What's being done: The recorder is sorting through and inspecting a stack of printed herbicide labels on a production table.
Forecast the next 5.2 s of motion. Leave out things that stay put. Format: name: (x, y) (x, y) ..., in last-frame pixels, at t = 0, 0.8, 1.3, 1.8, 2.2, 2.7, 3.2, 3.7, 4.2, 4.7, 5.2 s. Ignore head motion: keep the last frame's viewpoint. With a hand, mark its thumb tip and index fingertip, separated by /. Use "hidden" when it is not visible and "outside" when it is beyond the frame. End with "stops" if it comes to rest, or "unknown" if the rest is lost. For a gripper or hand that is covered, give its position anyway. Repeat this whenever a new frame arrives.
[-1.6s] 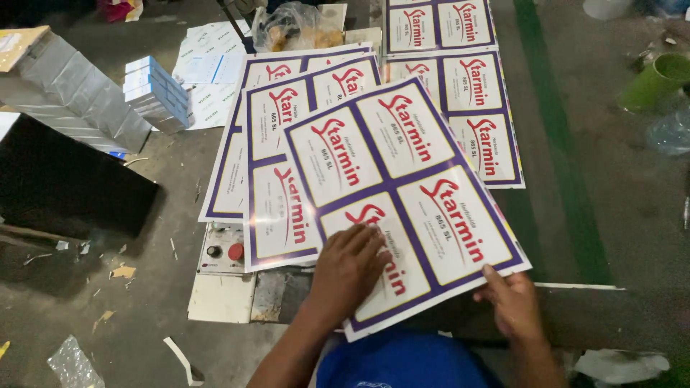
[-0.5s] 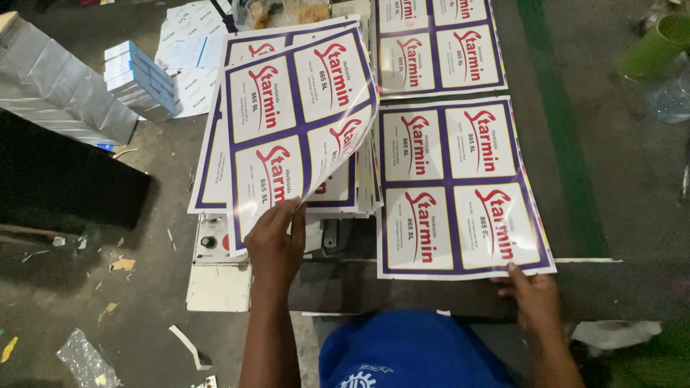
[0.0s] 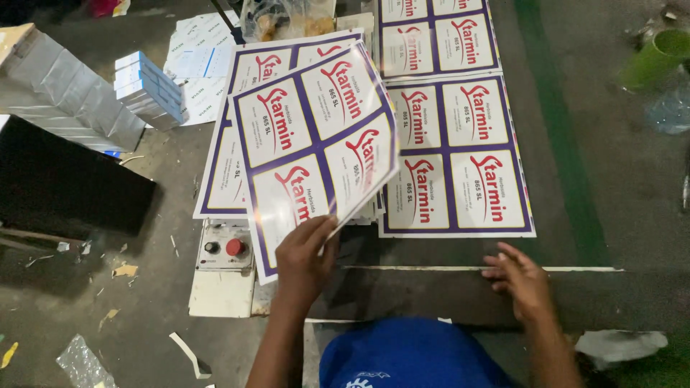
Starmin label sheet: (317, 149) (425, 172) (465, 202) (455, 194) (440, 39) stops
Starmin label sheet: hidden (290, 115) (290, 116) (289, 121) (295, 139) (356, 167) (416, 184) (466, 205) (456, 193) (437, 71) (437, 71)
Starmin label sheet: hidden hidden hidden hidden hidden (283, 116) (283, 116) (297, 120) (301, 130) (307, 143) (354, 172)
left hand: (331, 235)/(331, 219) (357, 222)/(344, 199) (327, 207)/(322, 197) (321, 208)/(316, 208) (327, 220)/(323, 219) (433, 275)/(429, 257) (337, 223)/(324, 197) (313, 200)/(311, 195) (329, 220)/(325, 215) (341, 231)/(339, 225) (438, 284)/(433, 261)
right hand: (506, 255)/(506, 246) (507, 260)/(504, 253) (539, 291)/(536, 285) (518, 287)/(516, 280) (509, 255)/(501, 255) (444, 268)/(430, 262) (505, 268)/(500, 265) (550, 298)/(546, 293) (535, 290)/(531, 287) (526, 260)/(526, 252) (447, 266)/(434, 264)

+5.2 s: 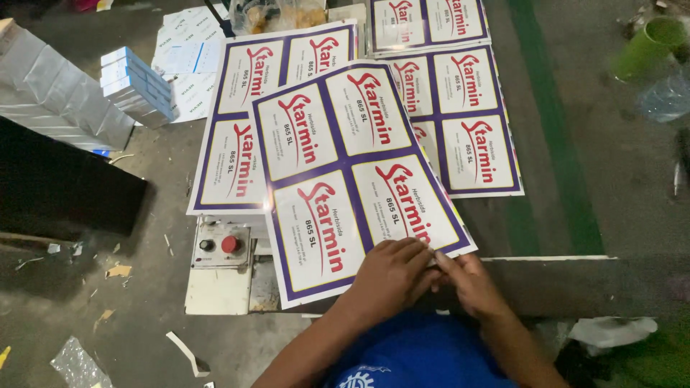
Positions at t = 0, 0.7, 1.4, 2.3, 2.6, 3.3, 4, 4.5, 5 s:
Starmin label sheet: (347, 166) (449, 188) (450, 186) (430, 45) stops
Starmin label sheet: (253, 108) (253, 108) (287, 112) (352, 169) (384, 170) (456, 194) (444, 166) (443, 125) (443, 125)
Starmin label sheet: hidden hidden hidden (265, 116) (265, 116) (288, 110) (301, 130) (279, 136) (336, 184)
left hand: (435, 276)/(430, 253) (327, 220)/(320, 191) (323, 204)/(319, 201) (432, 282)/(429, 261) (364, 233)/(358, 216) (310, 195)/(308, 193) (334, 216)/(326, 217) (232, 203)/(235, 204) (433, 274)/(436, 247)
right hand: (443, 257)/(431, 256) (529, 271)/(525, 270) (522, 275)/(520, 269) (450, 264)/(440, 254) (483, 257)/(477, 253) (539, 284)/(535, 283) (514, 251)/(511, 248) (519, 257)/(521, 247) (441, 267)/(432, 249)

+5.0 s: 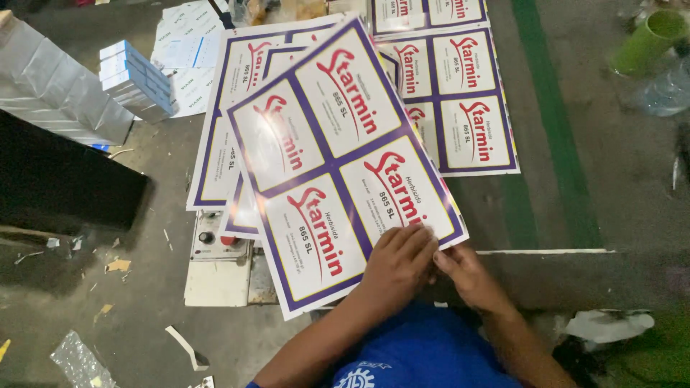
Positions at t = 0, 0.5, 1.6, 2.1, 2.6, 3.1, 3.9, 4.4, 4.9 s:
Starmin label sheet: (332, 167) (407, 171) (440, 147) (447, 87) stops
Starmin label sheet: (246, 199) (246, 199) (282, 136) (326, 150) (399, 170) (470, 184) (449, 148) (446, 63) (446, 63)
Starmin label sheet: hidden hidden hidden (231, 85) (231, 85) (231, 85) (293, 126) (357, 149) (428, 171)
left hand: (431, 267)/(435, 240) (362, 248)/(352, 224) (300, 219)/(295, 204) (386, 249)/(386, 223) (374, 234)/(368, 215) (322, 203)/(307, 182) (323, 215)/(320, 208) (421, 267)/(417, 248) (325, 195)/(308, 171)
right hand: (440, 261)/(431, 244) (506, 258)/(499, 252) (509, 216)/(505, 215) (436, 244)/(431, 229) (492, 248)/(486, 242) (536, 273)/(532, 272) (513, 223)/(508, 222) (437, 258)/(427, 248) (498, 264)/(492, 258)

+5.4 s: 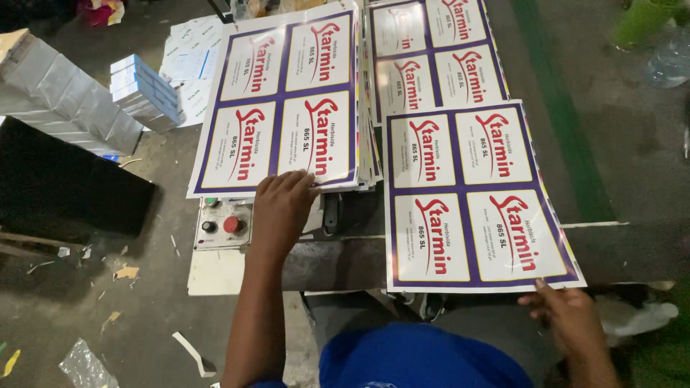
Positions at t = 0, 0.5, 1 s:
Starmin label sheet: (461, 190) (449, 170) (443, 134)
Starmin label sheet: (280, 97) (285, 110) (289, 122)
left hand: (316, 190)/(310, 178) (311, 192)/(306, 191) (262, 181)/(266, 191)
right hand: (538, 281)/(534, 279) (522, 250)/(519, 247) (520, 249)/(518, 236)

